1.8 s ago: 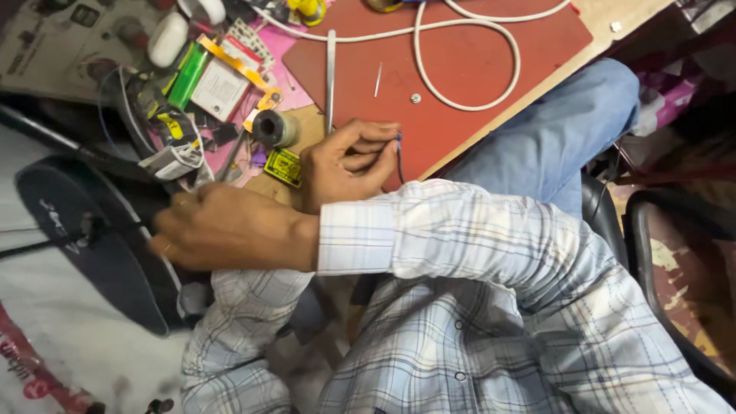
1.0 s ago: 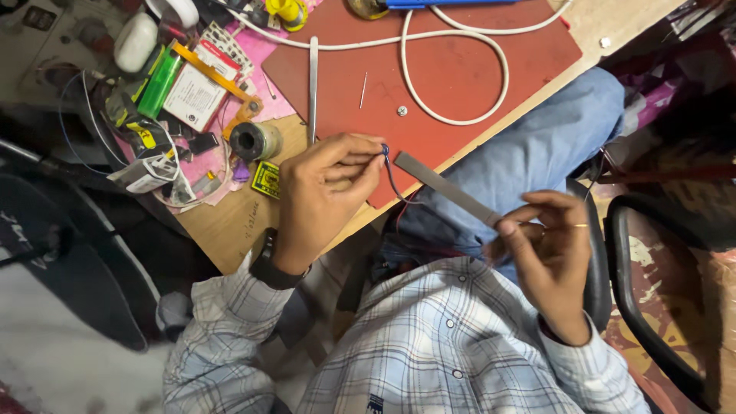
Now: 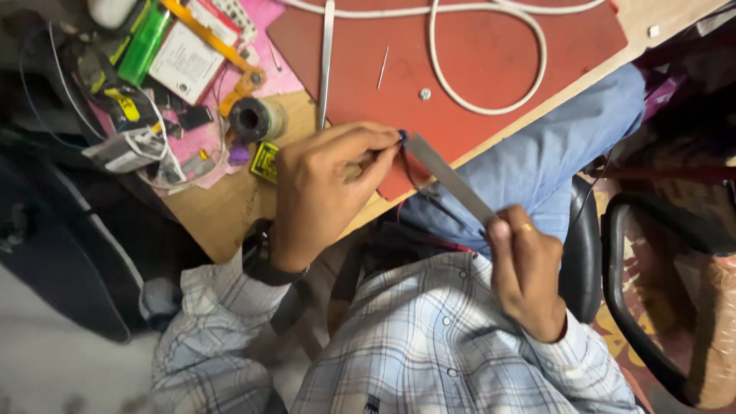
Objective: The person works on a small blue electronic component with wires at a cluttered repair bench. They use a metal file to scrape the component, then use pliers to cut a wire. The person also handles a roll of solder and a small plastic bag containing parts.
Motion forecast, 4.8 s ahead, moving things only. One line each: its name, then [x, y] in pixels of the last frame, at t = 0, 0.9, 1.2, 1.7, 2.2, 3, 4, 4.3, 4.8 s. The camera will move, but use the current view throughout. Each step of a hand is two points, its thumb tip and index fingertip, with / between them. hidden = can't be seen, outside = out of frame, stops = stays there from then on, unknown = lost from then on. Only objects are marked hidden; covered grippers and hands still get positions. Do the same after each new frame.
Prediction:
flat metal file: [457, 186] [390, 83] [392, 87] [490, 93] [478, 183] [470, 167] [467, 99] [450, 99] [433, 103]
small blue component with wire: [403, 137] [407, 135] [405, 131] [409, 131] [410, 133] [409, 134] [434, 152] [437, 155] [431, 154]
left hand: [391, 147]/[388, 138] [397, 146]/[395, 129] [392, 136]/[395, 124] [399, 136]/[401, 121] [399, 136]/[403, 117] [401, 138]/[401, 122] [426, 159]/[427, 140] [432, 163]/[430, 140] [429, 164]/[427, 142]
right hand: [507, 223]/[499, 237] [416, 139]/[421, 134] [424, 139]/[426, 125] [489, 154]/[498, 149] [509, 206]/[501, 209] [518, 206]/[518, 224] [456, 160]/[462, 151] [449, 157]/[450, 147] [445, 157]/[449, 147]

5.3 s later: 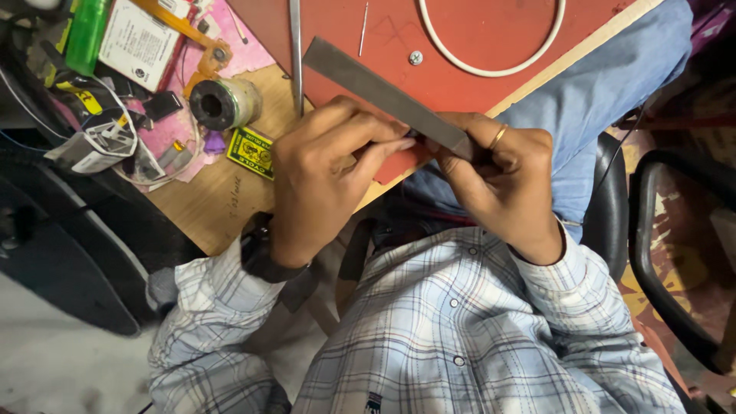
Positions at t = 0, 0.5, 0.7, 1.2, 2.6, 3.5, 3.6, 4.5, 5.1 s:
flat metal file: [397, 102] [396, 81] [393, 75] [394, 73] [417, 70] [495, 25] [497, 37] [509, 101] [395, 76]
left hand: [394, 134]/[392, 132] [396, 133]/[391, 125] [394, 138]/[388, 123] [390, 132]/[400, 116] [397, 132]/[406, 118] [389, 144]/[389, 126] [386, 133]/[388, 119] [393, 129]/[400, 118] [390, 126]/[394, 116]
right hand: [443, 142]/[435, 122] [428, 134]/[433, 116] [428, 117]/[446, 108] [430, 120]/[447, 105] [455, 136]/[467, 110] [528, 52]/[545, 51] [513, 22]/[540, 37] [513, 166]/[515, 146] [418, 127]/[429, 114]

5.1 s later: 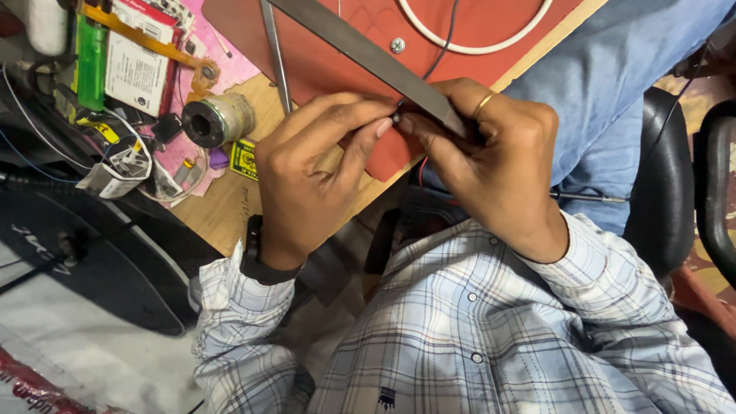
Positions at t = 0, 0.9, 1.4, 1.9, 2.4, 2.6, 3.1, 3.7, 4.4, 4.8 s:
flat metal file: [379, 63] [368, 92] [364, 91] [486, 87] [476, 127] [489, 121] [525, 190] [534, 148] [500, 129] [513, 116]
left hand: [377, 119]/[379, 107] [383, 128]/[368, 108] [372, 132]/[369, 116] [369, 122]/[374, 107] [374, 124]/[376, 108] [376, 122]/[378, 109] [376, 125]/[377, 113] [378, 131]/[377, 115] [392, 130]/[392, 117] [390, 138]/[393, 110]
right hand: [410, 114]/[420, 99] [424, 131]/[419, 101] [415, 130]/[415, 100] [525, 145]/[521, 119] [514, 161]/[514, 153] [526, 158]/[525, 149] [534, 199]/[527, 177] [566, 202]/[533, 176] [536, 170]/[531, 155] [550, 160]/[548, 148]

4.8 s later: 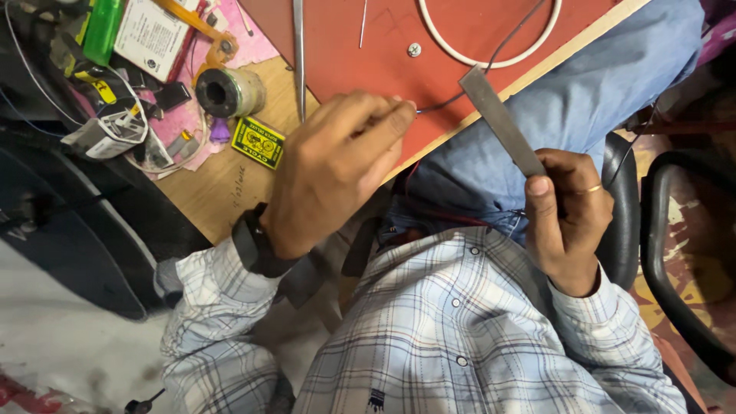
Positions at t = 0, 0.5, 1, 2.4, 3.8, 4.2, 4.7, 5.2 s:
flat metal file: [507, 131] [503, 139] [484, 158] [580, 46] [415, 62] stops
left hand: [400, 132]/[408, 104] [403, 116]/[399, 104] [401, 109]/[357, 78] [397, 111]/[399, 97] [389, 119]/[407, 93] [392, 116]/[406, 99] [400, 111]/[408, 90] [391, 110]/[411, 95]
right hand: [538, 174]/[536, 164] [531, 199]/[537, 171] [523, 204]/[523, 178] [523, 135]/[553, 121] [419, 113]/[448, 99] [418, 113]/[451, 101] stops

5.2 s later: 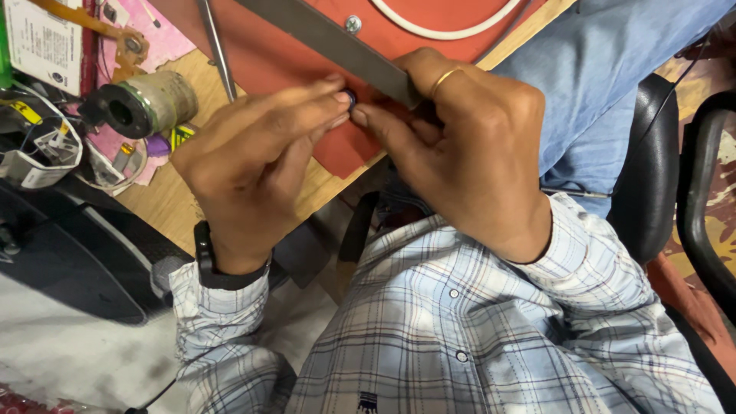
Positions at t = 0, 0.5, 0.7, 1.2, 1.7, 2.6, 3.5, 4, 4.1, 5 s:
flat metal file: [339, 44] [422, 49] [420, 90] [417, 126] [489, 140] [471, 111] [439, 26] [407, 34] [422, 28] outside
small blue component with wire: [348, 99] [347, 100] [343, 99] [340, 104] [343, 99] [341, 99] [341, 104] [356, 114] [359, 117] [391, 138]
left hand: [319, 115]/[335, 96] [318, 112]/[331, 95] [327, 107]/[317, 99] [322, 103]/[314, 90] [317, 107]/[317, 102] [322, 108]/[318, 98] [336, 109]/[330, 89] [355, 123]/[336, 104] [354, 123]/[338, 106] [380, 152]/[356, 126]
right hand: [358, 111]/[398, 93] [424, 128]/[442, 79] [475, 142]/[468, 117] [465, 170]/[462, 155] [488, 177]/[479, 168] [487, 171]/[480, 180] [469, 107]/[484, 62] [372, 117]/[392, 91] [377, 119]/[400, 83] [419, 104]/[465, 59]

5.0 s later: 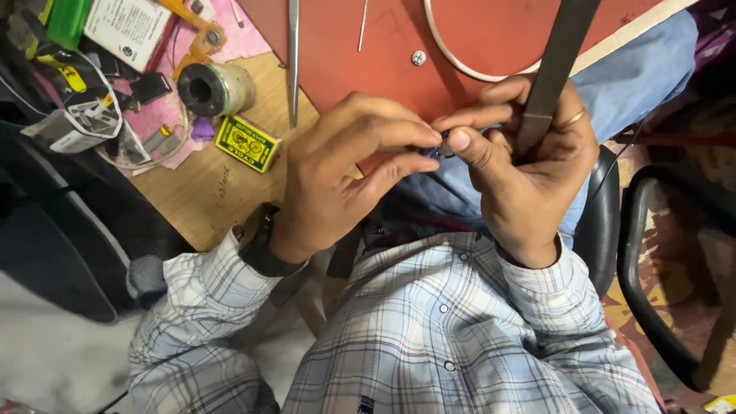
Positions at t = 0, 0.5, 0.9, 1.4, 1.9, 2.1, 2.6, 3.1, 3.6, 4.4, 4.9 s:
flat metal file: [558, 58] [578, 63] [542, 70] [508, 64] [480, 72] [485, 77] [479, 94] [521, 17] outside outside outside
small blue component with wire: [438, 149] [438, 155] [441, 157] [444, 167] [439, 173] [438, 172] [434, 171] [430, 112] [433, 122] [440, 112] [432, 130]
left hand: [430, 159]/[425, 133] [437, 164]/[437, 132] [430, 167]/[433, 139] [427, 174]/[434, 149] [429, 175]/[438, 151] [430, 177]/[438, 152] [414, 171]/[432, 147] [422, 130]/[420, 101] [425, 141]/[422, 116] [429, 132]/[422, 92] [408, 131]/[408, 118]
right hand: [460, 127]/[499, 100] [465, 134]/[506, 107] [463, 147]/[485, 121] [455, 155]/[473, 135] [451, 158]/[472, 140] [451, 159]/[471, 136] [443, 158]/[469, 136] [574, 102]/[547, 73] [495, 2]/outside [456, 114]/[473, 99] [463, 151]/[462, 125]

